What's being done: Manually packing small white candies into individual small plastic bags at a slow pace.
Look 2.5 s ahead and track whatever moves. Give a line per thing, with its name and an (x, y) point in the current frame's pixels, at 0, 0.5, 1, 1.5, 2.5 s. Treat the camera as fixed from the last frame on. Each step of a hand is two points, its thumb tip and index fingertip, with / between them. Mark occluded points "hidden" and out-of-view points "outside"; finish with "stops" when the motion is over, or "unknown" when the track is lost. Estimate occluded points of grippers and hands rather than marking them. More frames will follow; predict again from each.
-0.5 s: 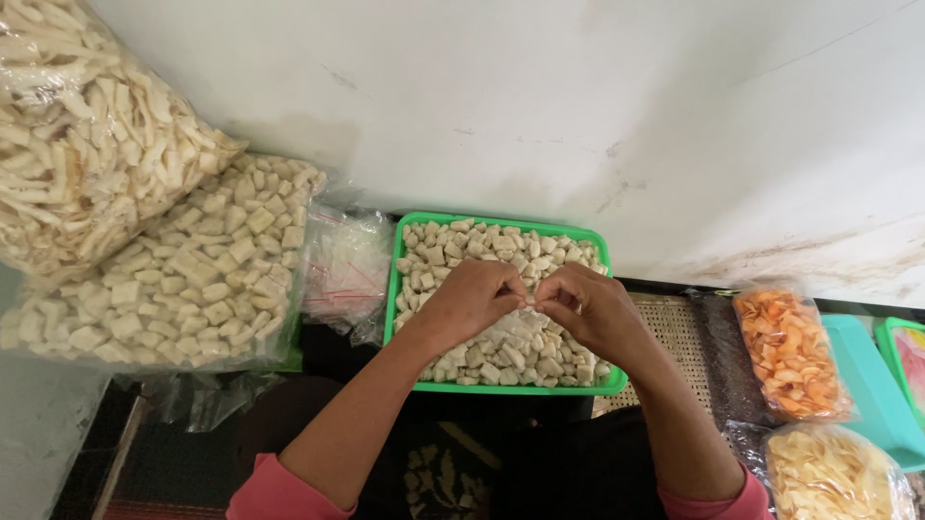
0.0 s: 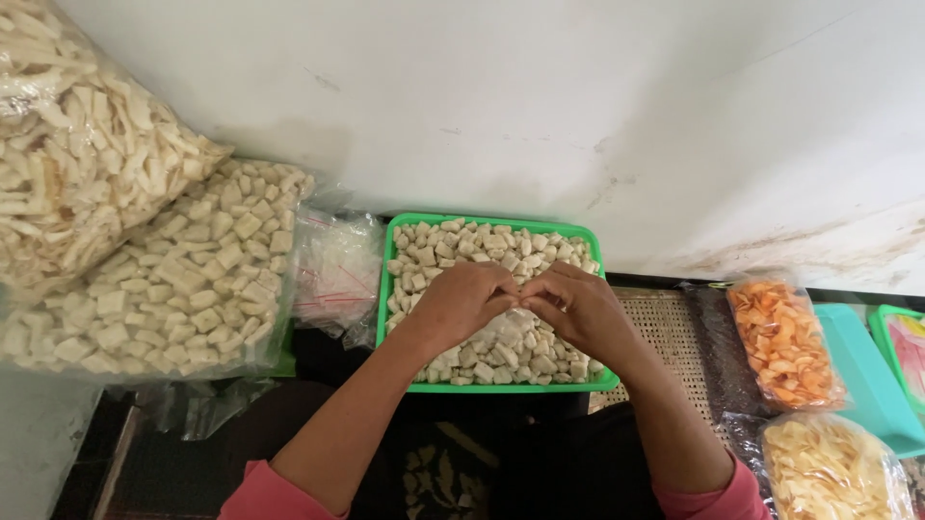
small clear plastic bag of white candies: (507, 324) (536, 324) (669, 299) (623, 351) hidden
left hand: (511, 294)/(511, 294) (546, 306)/(527, 303) (514, 278)/(518, 254) (503, 283)/(508, 255) (422, 293)/(422, 259)
right hand: (526, 305)/(521, 299) (566, 309)/(564, 308) (699, 302)/(699, 298) (643, 349)/(643, 348) (597, 340)/(598, 323)

